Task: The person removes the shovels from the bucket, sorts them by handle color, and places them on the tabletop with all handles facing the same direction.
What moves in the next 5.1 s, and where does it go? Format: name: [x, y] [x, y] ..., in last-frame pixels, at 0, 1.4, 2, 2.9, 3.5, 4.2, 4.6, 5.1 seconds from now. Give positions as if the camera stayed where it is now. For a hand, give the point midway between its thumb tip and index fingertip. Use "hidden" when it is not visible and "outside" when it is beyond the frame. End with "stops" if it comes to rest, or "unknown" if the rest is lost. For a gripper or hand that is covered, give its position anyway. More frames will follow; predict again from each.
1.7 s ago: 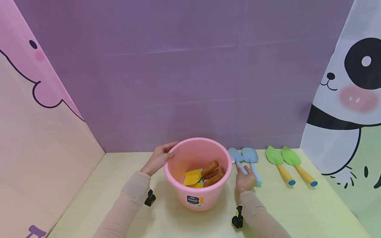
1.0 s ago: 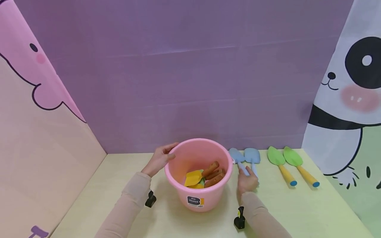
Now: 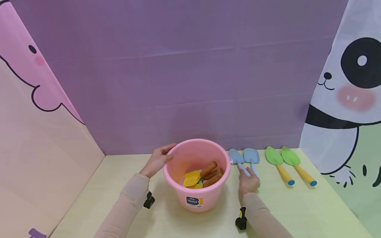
light blue pointed shovel: [239, 163] [234, 164] [235, 163] [234, 173] stops
pink plastic bucket: [196, 175] [197, 175] [196, 175] [197, 174] [197, 174] [197, 175] [201, 174] [209, 175]
right hand: [237, 167] [235, 172] [234, 172] [238, 163] [221, 147] [213, 148] [218, 149] [225, 149]

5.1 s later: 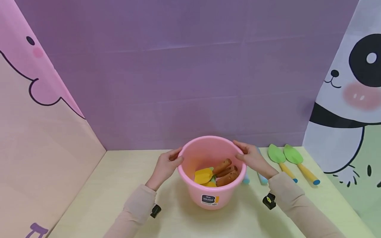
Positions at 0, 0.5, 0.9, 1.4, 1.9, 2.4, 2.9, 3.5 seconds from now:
yellow square shovel with wooden handle: [213, 172] [213, 172] [213, 172] [213, 172] [213, 172] [213, 172] [221, 171] [217, 170]
left hand: [178, 151] [179, 152] [179, 151] [189, 157] [210, 162] [222, 159] [224, 165] [223, 167]

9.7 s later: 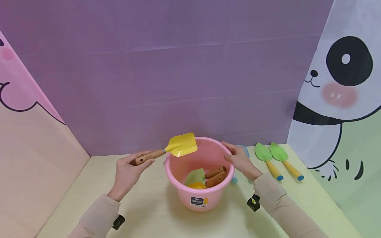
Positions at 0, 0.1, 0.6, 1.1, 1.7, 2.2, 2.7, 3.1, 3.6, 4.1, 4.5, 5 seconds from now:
yellow square shovel with wooden handle: [166, 150] [163, 150] [140, 152] [124, 156] [106, 164] [98, 166] [100, 175] stops
left hand: [148, 155] [145, 155] [125, 160] [110, 165] [97, 169] [90, 171] [89, 177] [91, 178] stops

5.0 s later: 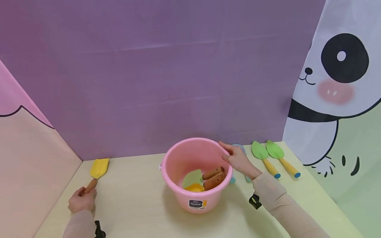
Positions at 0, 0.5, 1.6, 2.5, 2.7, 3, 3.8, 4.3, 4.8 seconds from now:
yellow shovel with wooden handle: [204, 186] [204, 186] [204, 186] [204, 186] [204, 186] [204, 186] [206, 187] [198, 182] [192, 179]
left hand: [86, 185] [82, 185] [149, 156] [211, 178] [214, 179] [216, 180] [211, 183] [198, 171] [185, 165]

